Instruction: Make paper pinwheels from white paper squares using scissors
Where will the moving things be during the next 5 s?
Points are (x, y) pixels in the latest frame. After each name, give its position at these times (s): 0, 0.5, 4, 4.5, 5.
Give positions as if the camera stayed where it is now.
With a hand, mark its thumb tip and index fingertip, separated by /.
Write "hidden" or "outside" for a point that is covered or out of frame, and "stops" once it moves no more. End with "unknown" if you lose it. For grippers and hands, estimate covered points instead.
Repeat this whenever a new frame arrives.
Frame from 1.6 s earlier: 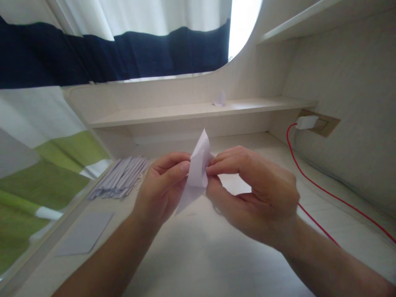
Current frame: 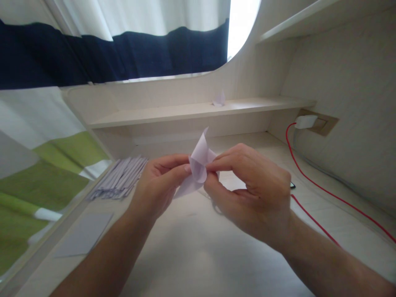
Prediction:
left hand: (197, 166)/(200, 161) (195, 159)/(200, 162) (183, 176)/(193, 179) (185, 174)/(194, 177) (185, 175)/(198, 175)

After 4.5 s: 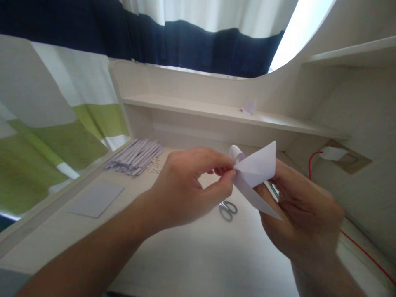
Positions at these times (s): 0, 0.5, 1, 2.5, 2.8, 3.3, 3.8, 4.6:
white paper pinwheel head: (251, 172) (249, 172) (246, 172) (242, 173) (241, 170) (239, 176) stops
left hand: (231, 173)/(242, 178) (230, 173)/(246, 177) (224, 174)/(233, 175) (226, 171)/(235, 173) (224, 171)/(229, 174) (222, 175)/(227, 180) (225, 178)/(231, 181) (223, 179)/(225, 182)
right hand: (248, 183)/(241, 170) (248, 183)/(243, 170) (247, 181)/(243, 171) (243, 171)/(235, 174) (242, 176)/(237, 175) (241, 178)/(237, 179) stops

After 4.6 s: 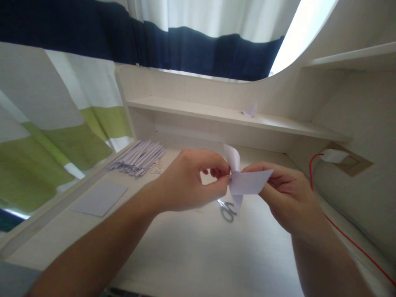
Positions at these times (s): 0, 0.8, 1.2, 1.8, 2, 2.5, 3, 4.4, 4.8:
white paper pinwheel head: (240, 178) (211, 194) (213, 195) (223, 189) (221, 190) (214, 191) (214, 171) (220, 166) (223, 169)
rolled white paper stick: hidden hidden hidden hidden hidden (157, 140) (176, 147) (199, 163) (204, 165)
left hand: (225, 180)/(226, 183) (143, 166)/(142, 168) unknown
right hand: (241, 180)/(238, 180) (216, 195)/(214, 195) (218, 196)/(216, 197) (227, 189)/(224, 191) (225, 190)/(223, 193) (221, 191)/(218, 193) (224, 169)/(224, 177) (234, 156)/(237, 157) (229, 158)/(230, 161)

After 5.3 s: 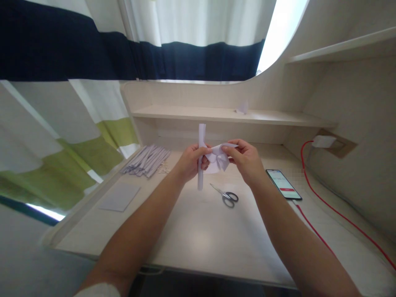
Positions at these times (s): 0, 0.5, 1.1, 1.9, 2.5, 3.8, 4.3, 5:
white paper pinwheel head: (218, 158) (217, 148) (221, 141) (244, 136) (245, 130) (248, 130) (249, 131) (206, 108)
rolled white paper stick: (201, 157) (202, 147) (191, 132) (200, 131) (213, 132) (221, 133) (222, 133) (204, 147)
left hand: (213, 151)/(211, 152) (216, 143)/(213, 145) (210, 128)/(211, 136) (215, 145)/(222, 140) (224, 143)/(222, 151) (228, 145)/(225, 160) (229, 149)/(232, 154) (209, 136)/(209, 148)
right hand: (222, 147)/(225, 146) (222, 152)/(221, 152) (227, 144)/(226, 147) (251, 140)/(248, 142) (248, 136)/(248, 139) (247, 138)/(247, 141) (252, 141)/(251, 142) (214, 175)/(212, 174)

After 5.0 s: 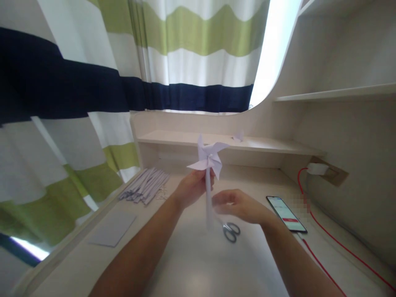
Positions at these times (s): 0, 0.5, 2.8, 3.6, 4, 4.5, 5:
white paper pinwheel head: (209, 157) (221, 163) (269, 173) (268, 176) stops
rolled white paper stick: (209, 195) (220, 193) (278, 186) stops
left hand: (209, 168)/(209, 178) (219, 188)/(219, 185) (212, 207)/(213, 202) (195, 199)/(196, 195) (146, 192)/(147, 188) (127, 224)/(125, 222) (148, 198)/(143, 198)
right hand: (214, 206)/(212, 204) (214, 208)/(210, 209) (279, 191)/(284, 189) (221, 213)/(221, 211) (214, 222)/(213, 219) stops

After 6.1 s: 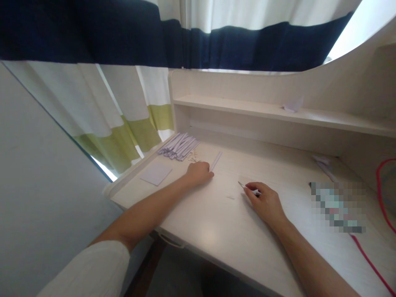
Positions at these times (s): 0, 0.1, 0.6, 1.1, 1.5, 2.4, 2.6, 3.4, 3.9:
left hand: (211, 173)/(207, 174) (211, 171)/(205, 171) (194, 153)/(192, 150) (199, 161)/(199, 156) (198, 159)/(197, 159) (222, 182)/(223, 184) (223, 182)/(224, 183) (164, 176)/(162, 172) (160, 172)/(167, 166)

